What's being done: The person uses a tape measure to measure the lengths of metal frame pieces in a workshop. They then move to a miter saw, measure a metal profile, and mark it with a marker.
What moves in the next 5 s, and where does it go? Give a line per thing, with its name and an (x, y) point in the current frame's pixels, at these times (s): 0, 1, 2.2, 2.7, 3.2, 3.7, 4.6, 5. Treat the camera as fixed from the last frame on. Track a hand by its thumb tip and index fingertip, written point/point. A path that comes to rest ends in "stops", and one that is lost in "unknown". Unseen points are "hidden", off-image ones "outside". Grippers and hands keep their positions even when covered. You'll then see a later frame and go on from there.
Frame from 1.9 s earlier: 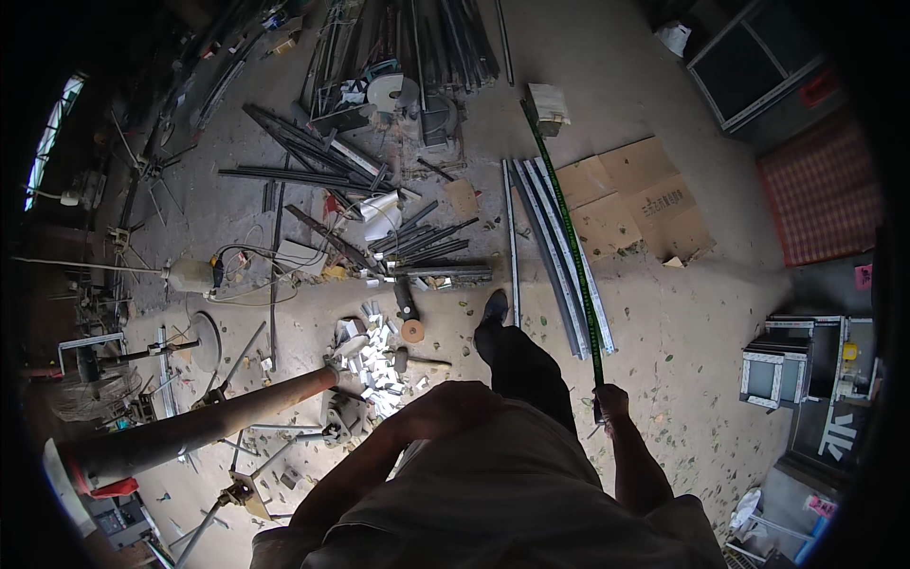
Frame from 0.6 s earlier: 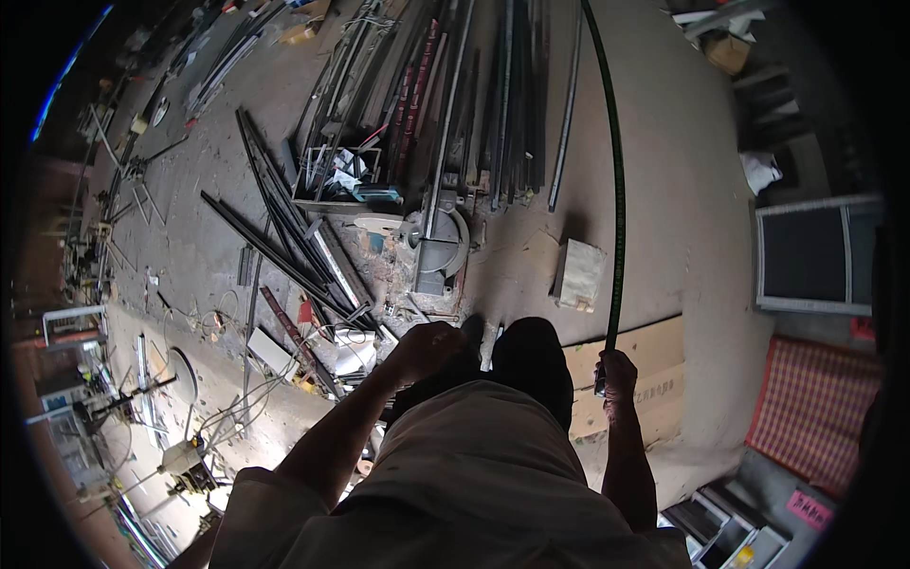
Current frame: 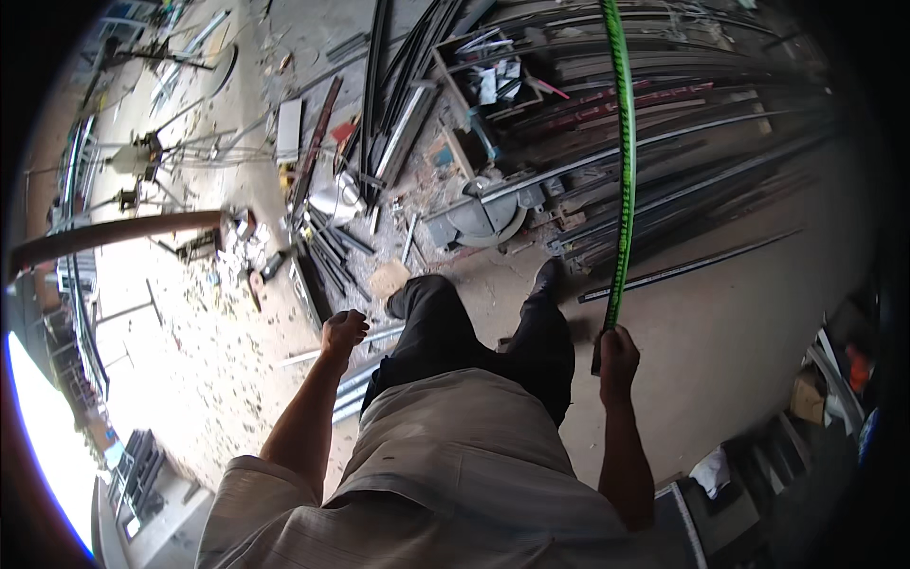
green tape measure with black case: (601, 353) (535, 281) (511, 271) stops
long metal profile with white film: (640, 145) (640, 145) (640, 145) (640, 145) (599, 147) (603, 174) (598, 196) (588, 198)
left hand: (361, 314)/(366, 323) (470, 322)/(472, 329) (503, 316)/(496, 305) (506, 311)/(497, 299) (505, 304)/(497, 290) (509, 310)/(503, 293) (510, 320)/(502, 299) (506, 322)/(497, 302)
right hand: (609, 329)/(600, 331) (533, 283)/(532, 281) (510, 272)/(507, 265) (539, 184)/(545, 190) (550, 155)/(556, 161) (566, 176)/(570, 182) (573, 193)/(576, 199) (573, 193)/(577, 201)

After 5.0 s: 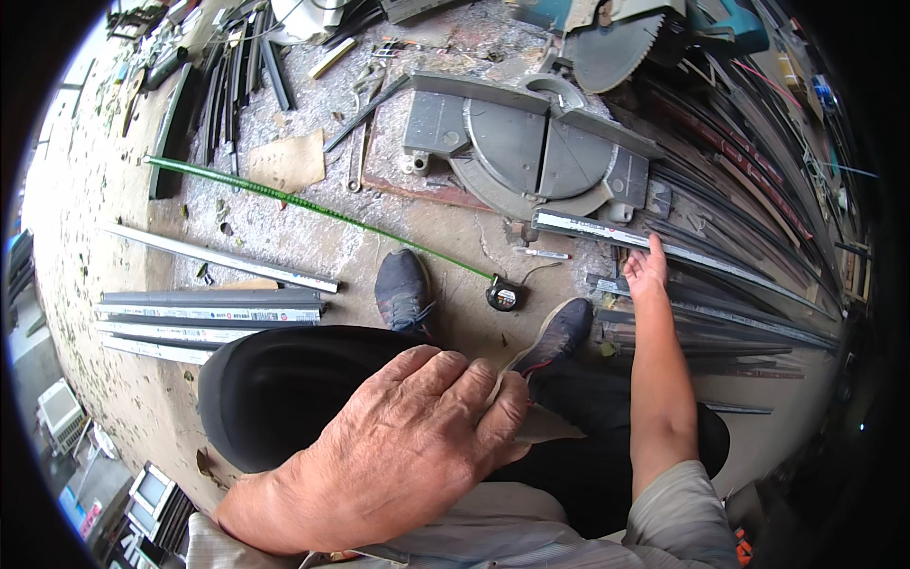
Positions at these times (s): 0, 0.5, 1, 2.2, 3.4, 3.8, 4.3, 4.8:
green tape measure with black case: (503, 294) (503, 294) (503, 294) (530, 307) (544, 319) (514, 308) (464, 286) (356, 262)
long metal profile with white film: (692, 256) (651, 264) stops
short metal profile with white film: (216, 257) (216, 257) (216, 257) (247, 235) (191, 227) (213, 217) (235, 223) (229, 224)
short dark gray metal profile: hidden hidden hidden (223, 246) (104, 322) stops
left hand: (502, 451)/(517, 385) (229, 217)/(243, 224) (263, 249)/(245, 269) (307, 231)/(306, 245) (236, 227)/(257, 229) (263, 228)/(293, 222) (281, 240)/(311, 228) (277, 241)/(311, 229)
right hand: (652, 232)/(642, 245) (587, 289)/(585, 289) (524, 313)/(543, 281) (524, 318)/(523, 285) (535, 325)/(531, 302) (504, 312)/(502, 297) (446, 297)/(452, 284) (417, 292)/(425, 276)

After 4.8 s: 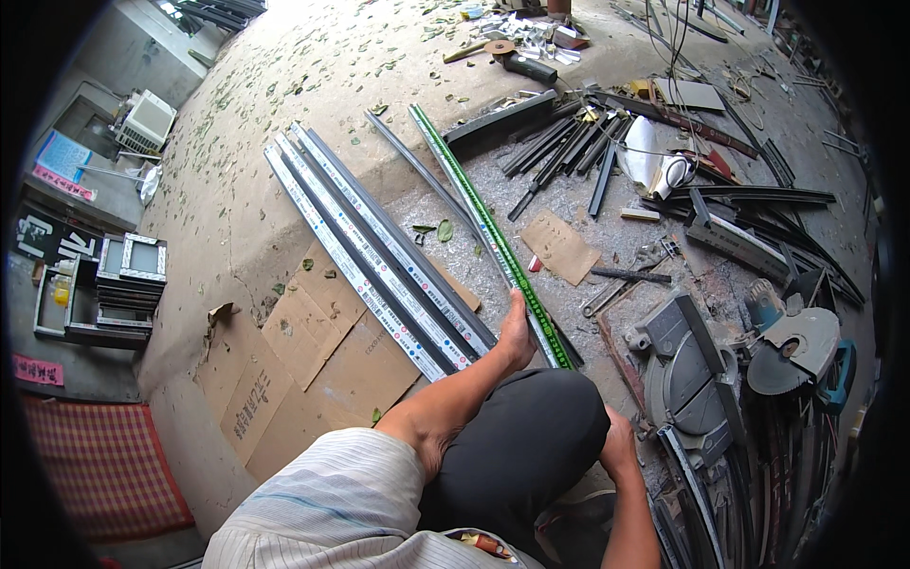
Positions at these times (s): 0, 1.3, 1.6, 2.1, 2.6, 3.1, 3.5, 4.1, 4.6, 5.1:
green tape measure with black case: (563, 361) (610, 412) (614, 411) (640, 407) (674, 383) (689, 396) (688, 392) (690, 389) (687, 391) (687, 398)
short metal profile with white film: (483, 232) (517, 274) (517, 274) (548, 249) (612, 236) (620, 257) (614, 267) (619, 267) (617, 267) (610, 254)
left hand: (512, 287)/(538, 305) (527, 272)/(539, 289) (529, 263)/(536, 283) (568, 238)/(570, 260) (631, 232)/(628, 256) (637, 269)/(637, 291) (631, 272)/(628, 285) (626, 277)/(623, 282) stops
right hand: (587, 415)/(588, 407) (597, 411)/(600, 403) (603, 408)/(603, 404) (628, 404)/(627, 395) (664, 381)/(663, 375) (680, 394)/(681, 385) (680, 393)/(680, 384) (681, 388)/(684, 381) (682, 388)/(684, 382) (681, 396)/(684, 391)

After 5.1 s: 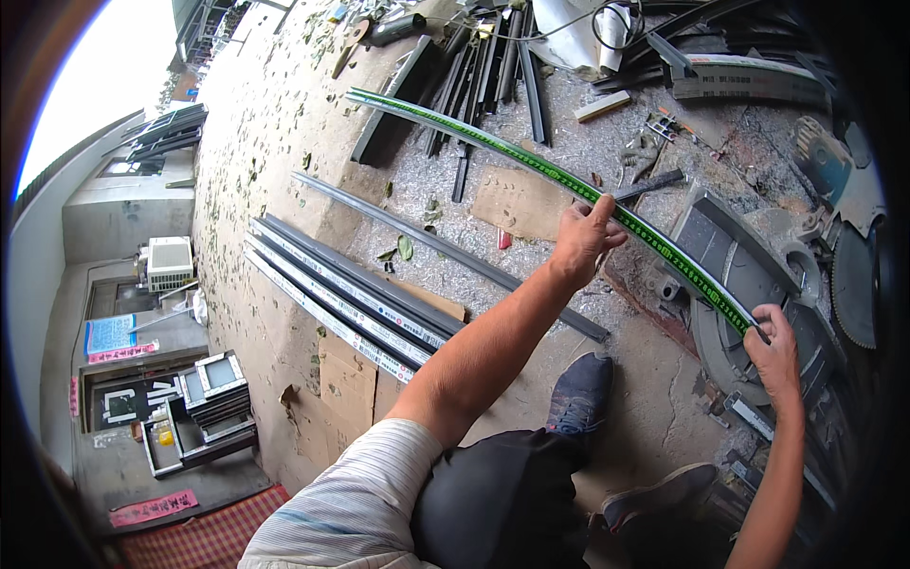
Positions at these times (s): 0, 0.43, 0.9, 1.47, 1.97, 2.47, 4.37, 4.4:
short metal profile with white film: (576, 182) (562, 178) (559, 176) (564, 173) (576, 177) (597, 193) (625, 209) (625, 209)
left hand: (607, 193)/(611, 206) (609, 189)/(616, 206) (609, 189)/(614, 204) (611, 190)/(615, 202) (607, 194)/(606, 201) (590, 189)/(597, 195) (689, 337)/(720, 290) (689, 337)/(720, 290)

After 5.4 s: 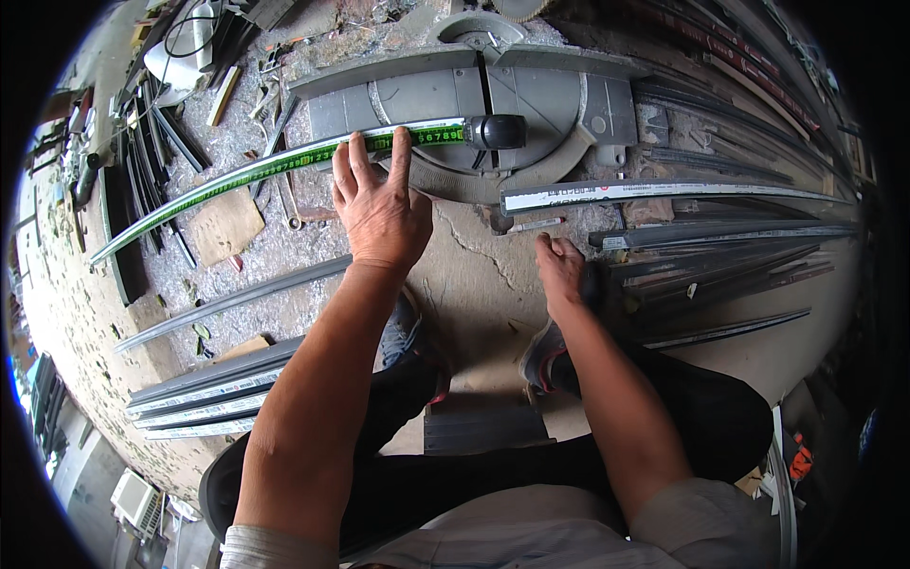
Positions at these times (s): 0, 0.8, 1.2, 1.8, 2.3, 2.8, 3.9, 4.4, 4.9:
short metal profile with white film: (284, 155) (286, 156) (277, 157) (266, 163) (256, 169) (260, 165) hidden (274, 160) (275, 160)
white marker with red end: (537, 223) (537, 250) (514, 201) (446, 174) (477, 156) (441, 80) (418, 92) stops
left hand: (412, 195)/(403, 129) (408, 195)/(400, 130) (411, 192)/(401, 129) (432, 186)/(406, 130) (431, 193)/(411, 132) (428, 194)/(413, 133) unknown
right hand: (537, 236)/(540, 253) (519, 254)/(525, 261) (492, 200)/(499, 197) (422, 190)/(428, 184) (448, 163)/(457, 167) (415, 102)/(423, 98) (405, 115)/(404, 109) stops

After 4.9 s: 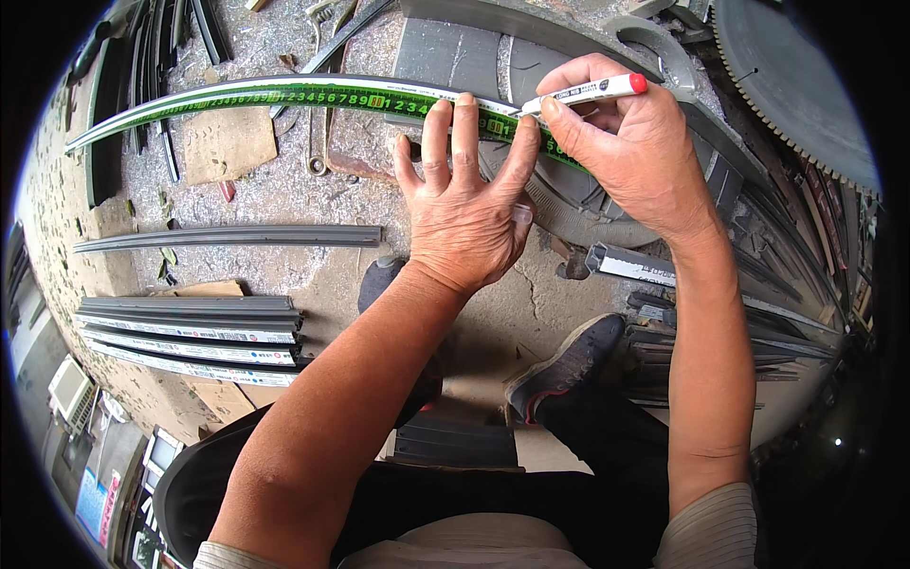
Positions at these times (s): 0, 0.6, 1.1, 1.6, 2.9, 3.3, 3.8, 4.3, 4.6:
white marker with red end: (583, 92) (583, 93) (583, 93) (583, 94) (584, 92) (590, 85) (658, 195) (577, 213) (566, 214)
right hand: (548, 110)/(545, 99) (546, 110)/(545, 100) (546, 110)/(546, 100) (547, 109)/(545, 101) (548, 107)/(546, 99) (551, 98)/(551, 87) (603, 182)/(607, 174) (538, 212)/(542, 206) (526, 209)/(531, 205)

